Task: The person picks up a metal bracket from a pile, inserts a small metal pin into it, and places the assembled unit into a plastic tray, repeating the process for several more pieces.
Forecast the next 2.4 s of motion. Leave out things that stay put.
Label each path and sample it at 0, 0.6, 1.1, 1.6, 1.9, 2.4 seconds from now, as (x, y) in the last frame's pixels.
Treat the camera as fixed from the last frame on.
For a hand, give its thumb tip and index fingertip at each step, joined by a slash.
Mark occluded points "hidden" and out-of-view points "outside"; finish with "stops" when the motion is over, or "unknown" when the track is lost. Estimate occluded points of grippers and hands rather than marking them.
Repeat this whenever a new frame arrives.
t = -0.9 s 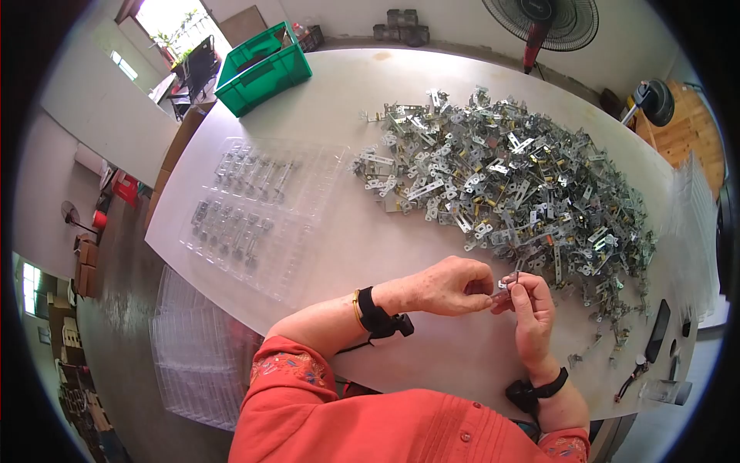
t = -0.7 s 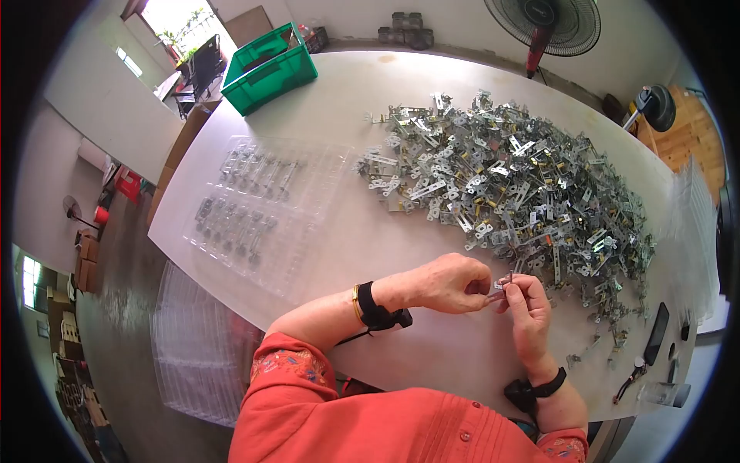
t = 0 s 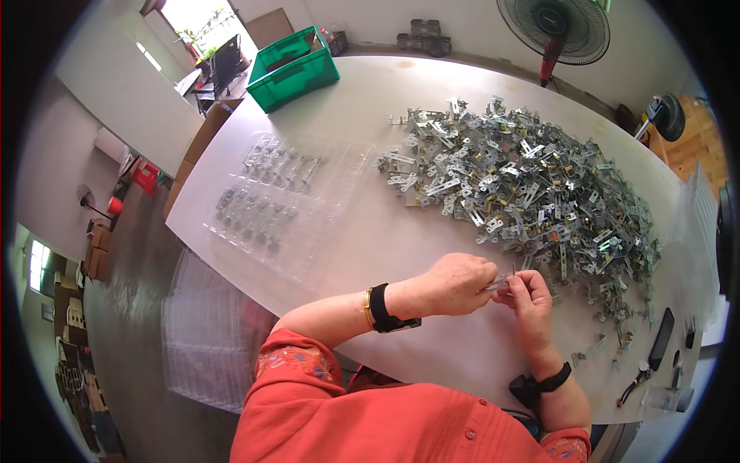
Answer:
small metal bracket: (498, 284) (421, 235) (292, 211) (298, 220) (302, 222) hidden
thin metal pin: (513, 274) (504, 276) (496, 281) stops
left hand: (490, 292)/(480, 282) (413, 247)/(409, 240) (288, 221)/(282, 223) (292, 231)/(285, 229) (297, 233)/(288, 232) (350, 203)/(339, 205)
right hand: (515, 278)/(511, 278) (507, 283)/(502, 284) (498, 288)/(495, 289) stops

